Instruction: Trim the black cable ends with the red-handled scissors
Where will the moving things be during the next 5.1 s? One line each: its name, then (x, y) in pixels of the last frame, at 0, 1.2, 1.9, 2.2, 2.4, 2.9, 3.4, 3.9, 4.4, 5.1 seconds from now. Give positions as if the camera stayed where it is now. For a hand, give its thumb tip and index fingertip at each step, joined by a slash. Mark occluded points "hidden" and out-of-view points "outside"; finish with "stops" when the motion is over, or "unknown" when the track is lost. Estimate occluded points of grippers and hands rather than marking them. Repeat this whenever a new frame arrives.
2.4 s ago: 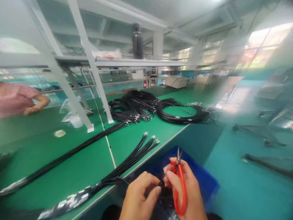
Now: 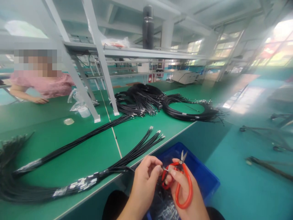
red-handled scissors: (180, 175) (184, 175) (181, 194) (177, 194) (177, 194) (185, 197) (181, 195) (191, 185) (187, 181) (189, 190)
small bunch of black cables: (161, 169) (163, 170) (157, 169) (161, 171) (161, 171) (162, 171) (162, 172) (170, 173) (170, 173) (164, 171)
left hand: (161, 166)/(164, 167) (167, 173)/(166, 177) (162, 167)/(163, 166) (165, 170)/(167, 170) (166, 171)/(169, 174) (166, 170)/(168, 170) (165, 171)/(168, 173) (168, 172)/(170, 175) (169, 173)/(170, 178) (169, 172)/(167, 174)
right hand: (172, 167)/(175, 161) (172, 166)/(178, 159) (169, 191)/(170, 178) (165, 190)/(163, 184) (166, 186)/(163, 182) (172, 187)/(169, 187) (167, 186)/(167, 186) (179, 177)/(183, 170) (174, 172)/(180, 166) (182, 188)/(172, 185)

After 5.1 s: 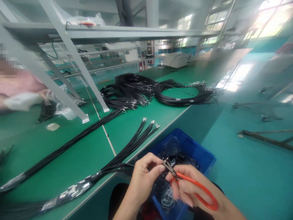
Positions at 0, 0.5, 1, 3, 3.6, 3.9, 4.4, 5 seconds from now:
red-handled scissors: (185, 182) (188, 184) (191, 190) (159, 188) (190, 165) (191, 168) (191, 168) (182, 168)
small bunch of black cables: hidden hidden hidden (126, 156) (169, 163) (171, 168) (170, 168) (167, 163)
left hand: (164, 165)/(163, 168) (164, 165)/(163, 168) (164, 164)/(162, 165) (126, 158)/(128, 162) (168, 163)/(174, 162) (171, 168)/(175, 171) (171, 169)/(174, 174) (171, 162)/(171, 165)
right hand: (178, 182)/(169, 179) (174, 185)/(170, 180) (178, 199)/(172, 187) (148, 190)/(151, 187) (176, 158)/(181, 149) (178, 159)/(183, 150) (178, 158)/(183, 151) (170, 160)/(176, 153)

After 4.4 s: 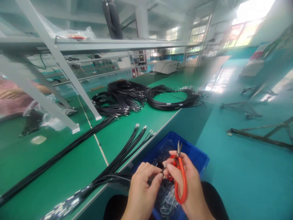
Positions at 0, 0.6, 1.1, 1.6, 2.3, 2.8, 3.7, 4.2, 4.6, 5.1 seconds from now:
red-handled scissors: (179, 170) (171, 172) (172, 170) (170, 168) (171, 167) (163, 171) (165, 185) (173, 186) (169, 186) (173, 191)
small bunch of black cables: (160, 173) (157, 167) (156, 168) (154, 166) (154, 167) (152, 167) (149, 168) (151, 167) (150, 168) (153, 167)
left hand: (162, 174)/(165, 178) (160, 167)/(161, 169) (159, 167)/(157, 169) (150, 166)/(156, 164) (156, 169)/(157, 173) (155, 169)/(157, 174) (153, 166)/(156, 166) (153, 164)/(156, 162) (153, 165)/(157, 166) (154, 164)/(158, 164)
right hand: (167, 162)/(172, 154) (159, 164)/(166, 157) (162, 163)/(165, 156) (161, 161)/(164, 155) (160, 159)/(165, 151) (159, 168)/(156, 158) (153, 181)/(153, 175) (159, 181)/(159, 181) (155, 181)/(157, 180) (163, 194)/(163, 180)

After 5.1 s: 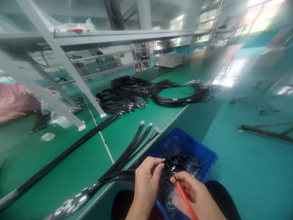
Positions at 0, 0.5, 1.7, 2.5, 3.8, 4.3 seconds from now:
red-handled scissors: (183, 194) (186, 173) (186, 186) (191, 190) (184, 185) (180, 184)
small bunch of black cables: (160, 167) (168, 169) (159, 168) (159, 167) (156, 169) (155, 169)
left hand: (161, 164)/(165, 164) (167, 169)/(170, 173) (163, 169)/(163, 174) (162, 168)/(162, 173) (156, 169)/(158, 175) (156, 169)/(159, 174)
right hand: (172, 197)/(172, 182) (170, 164)/(176, 157) (179, 187)/(170, 181) (175, 190)/(173, 175) (178, 187)/(165, 181) (176, 187)/(164, 184)

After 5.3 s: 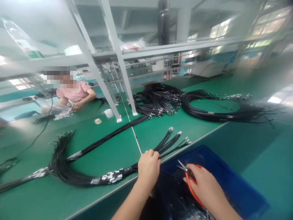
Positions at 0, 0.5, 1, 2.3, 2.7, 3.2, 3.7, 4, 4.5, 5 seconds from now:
red-handled scissors: (192, 178) (207, 180) (228, 182) (220, 188) (219, 187) (216, 184) (216, 183) stops
small bunch of black cables: (160, 158) (161, 162) (196, 167) (198, 179) (198, 179) (192, 171) (198, 171) (195, 174) stops
left hand: (158, 159)/(161, 160) (162, 164)/(161, 162) (194, 170)/(201, 166) (207, 181)/(205, 181) (200, 175)/(202, 181) (188, 170)/(194, 166) (199, 171)/(201, 172) (188, 165)/(191, 168) (194, 178)/(201, 177) (196, 178)/(199, 182)

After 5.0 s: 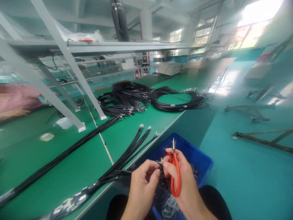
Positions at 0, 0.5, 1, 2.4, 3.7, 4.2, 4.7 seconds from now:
red-handled scissors: (174, 166) (169, 174) (184, 171) (172, 174) (178, 187) (176, 186) (186, 175)
small bunch of black cables: (159, 167) (158, 166) (163, 167) (156, 166) (155, 167) (156, 167) (166, 168)
left hand: (160, 170)/(163, 173) (160, 170)/(163, 171) (161, 167)/(162, 171) (156, 164)/(156, 167) (159, 164)/(160, 164) (160, 165)/(163, 168) (163, 168)/(165, 173)
right hand: (163, 160)/(168, 151) (164, 164)/(164, 154) (172, 163)/(178, 153) (168, 169)/(168, 160) (165, 184)/(164, 182) (162, 182)/(163, 180) (173, 167)/(177, 160)

